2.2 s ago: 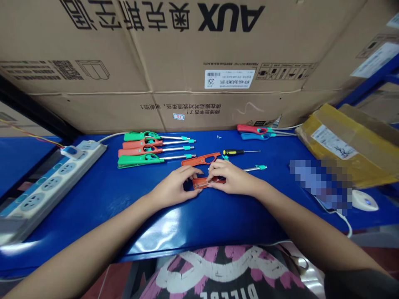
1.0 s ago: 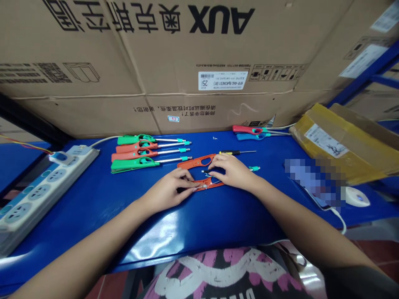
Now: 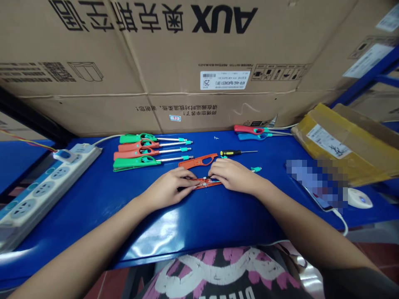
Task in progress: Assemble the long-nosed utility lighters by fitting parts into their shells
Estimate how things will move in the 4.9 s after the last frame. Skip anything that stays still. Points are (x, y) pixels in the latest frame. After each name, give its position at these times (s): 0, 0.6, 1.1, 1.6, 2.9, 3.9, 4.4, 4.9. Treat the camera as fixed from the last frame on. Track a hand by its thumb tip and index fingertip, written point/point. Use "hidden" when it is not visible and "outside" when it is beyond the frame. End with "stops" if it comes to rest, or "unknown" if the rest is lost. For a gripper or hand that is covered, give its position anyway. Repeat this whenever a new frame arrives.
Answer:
metal nozzle tube with teal tip: (253, 169) (253, 170) (252, 171) (253, 171) hidden (257, 169) (239, 174) (237, 175)
left hand: (195, 186)/(203, 185) (196, 186)/(204, 185) (197, 187)/(204, 181) (197, 186)/(206, 179) (194, 188)/(208, 181) (195, 189)/(213, 184) (189, 181)/(200, 178) (190, 183)/(202, 179)
right hand: (214, 175)/(211, 180) (219, 176)/(212, 181) (218, 177)/(211, 182) (216, 177)/(213, 182) (220, 172)/(222, 174) (222, 183)/(218, 184) (228, 178)/(229, 178) (226, 179)/(227, 182)

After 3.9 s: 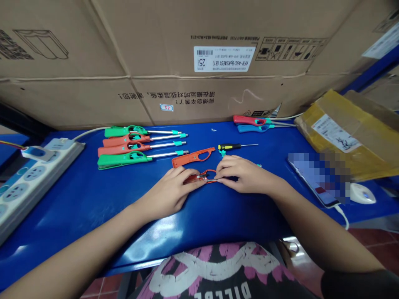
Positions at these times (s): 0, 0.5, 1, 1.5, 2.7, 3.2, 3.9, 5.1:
metal nozzle tube with teal tip: (257, 166) (237, 171) (236, 172) hidden hidden hidden hidden (234, 176)
left hand: (190, 188)/(209, 182) (183, 180)/(195, 176) (185, 182)/(197, 177) (182, 178)/(195, 175) (181, 179)/(196, 175) (186, 178)/(197, 175) (188, 181)/(197, 177) (184, 182)/(202, 178)
right hand: (219, 180)/(215, 182) (226, 175)/(227, 174) (223, 177)/(224, 179) (225, 172)/(219, 172) (223, 173)/(219, 175) (222, 173)/(224, 176) (223, 174)/(225, 176) (227, 156)/(224, 153)

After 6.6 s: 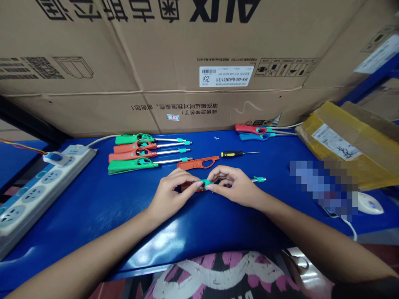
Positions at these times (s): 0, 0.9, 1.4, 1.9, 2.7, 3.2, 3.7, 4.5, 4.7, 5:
metal nozzle tube with teal tip: (254, 180) (255, 180) (259, 179) (262, 180) (265, 180) (257, 174) (256, 172) (260, 174) hidden hidden
small teal trigger: (207, 184) (207, 189) (208, 183) (215, 181) (212, 182) (212, 182) (211, 181) (210, 183) (210, 186) (210, 187)
left hand: (202, 184)/(203, 186) (203, 190)/(204, 192) (202, 184)/(202, 187) (199, 191)/(204, 183) (199, 192)/(206, 186) (200, 192)/(205, 186) (200, 192)/(204, 187) (198, 192)/(203, 181) (197, 191)/(205, 179) (201, 194)/(207, 180)
right hand: (207, 188)/(209, 182) (211, 194)/(199, 186) (214, 186)/(205, 181) (221, 184)/(222, 184) (218, 185)/(218, 188) (218, 184)/(218, 187) (218, 183)/(219, 185) (218, 187)/(212, 175) (218, 191)/(217, 177) (215, 192)/(216, 186)

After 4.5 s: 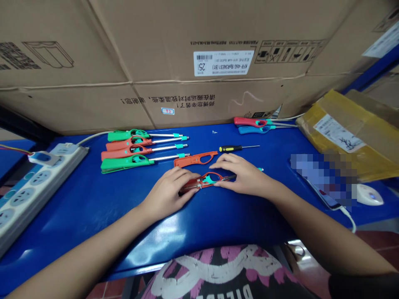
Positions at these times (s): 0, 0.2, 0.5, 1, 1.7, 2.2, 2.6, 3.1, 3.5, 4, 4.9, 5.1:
orange lighter shell with inner parts: (199, 183) (200, 182) (199, 182) (196, 181) (194, 178) (194, 178) (193, 176) (194, 179) (194, 179) (193, 175) stops
metal nozzle tube with teal tip: (259, 169) hidden hidden hidden (263, 167) (262, 174) (257, 170) (258, 172) (261, 179) (255, 175) (254, 178) (258, 178)
left hand: (196, 189)/(201, 178) (195, 188)/(203, 175) (199, 191)/(205, 177) (201, 187)/(198, 182) (198, 179)/(197, 178) (198, 180)/(196, 177) (196, 178)/(195, 177) (200, 185)/(197, 178) (198, 184)/(198, 178) (196, 178)/(195, 175) stops
right hand: (216, 184)/(210, 171) (217, 187)/(215, 173) (213, 189)/(215, 182) (211, 190)/(208, 180) (216, 180)/(223, 177) (214, 179)/(222, 176) (212, 182)/(218, 180) (214, 179)/(217, 181) (214, 176)/(218, 178) (213, 181)/(215, 184) (211, 183)/(209, 187) (209, 178)/(215, 183)

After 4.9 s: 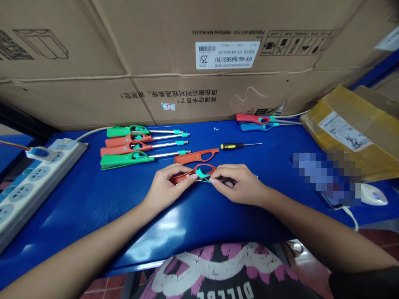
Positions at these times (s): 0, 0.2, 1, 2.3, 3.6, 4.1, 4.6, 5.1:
orange lighter shell with inner parts: (193, 173) (193, 173) (193, 174) (193, 175) (196, 179) (195, 176) (196, 179) (192, 182)
metal nozzle tube with teal tip: (256, 177) (261, 176) (265, 175) (259, 176) (254, 175) (258, 174) (259, 172) (256, 174)
left hand: (197, 176)/(196, 174) (197, 177)/(195, 174) (195, 178)/(194, 174) (196, 176)/(198, 178) (201, 182)/(202, 178) (197, 177)/(199, 176) (196, 175)/(202, 171) (180, 186)/(193, 173)
right hand: (212, 181)/(210, 185) (211, 176)/(216, 181) (209, 176)/(222, 177) (208, 178)/(212, 173) (208, 178)/(203, 180) (210, 177)/(209, 169) (212, 174)/(213, 172) (210, 184)/(208, 182)

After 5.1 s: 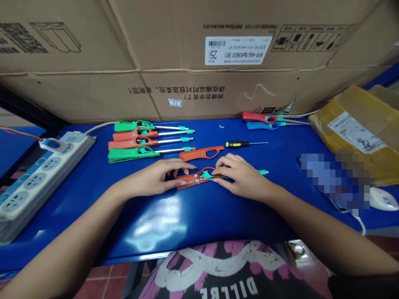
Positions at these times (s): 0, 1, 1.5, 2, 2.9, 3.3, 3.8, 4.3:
orange lighter shell with inner parts: (197, 179) (208, 174) stops
metal nozzle tube with teal tip: (262, 173) (229, 173) (229, 172) (229, 172) (263, 161) (263, 159) (256, 160) hidden
left hand: (185, 182)/(198, 169) (199, 183)/(216, 175) stops
right hand: (214, 180)/(213, 179) (232, 174)/(230, 175) (230, 173)/(229, 174) (231, 172)/(230, 174) (221, 177)/(223, 177) (224, 175)/(217, 171) (225, 174)/(215, 170) (227, 173)/(222, 174)

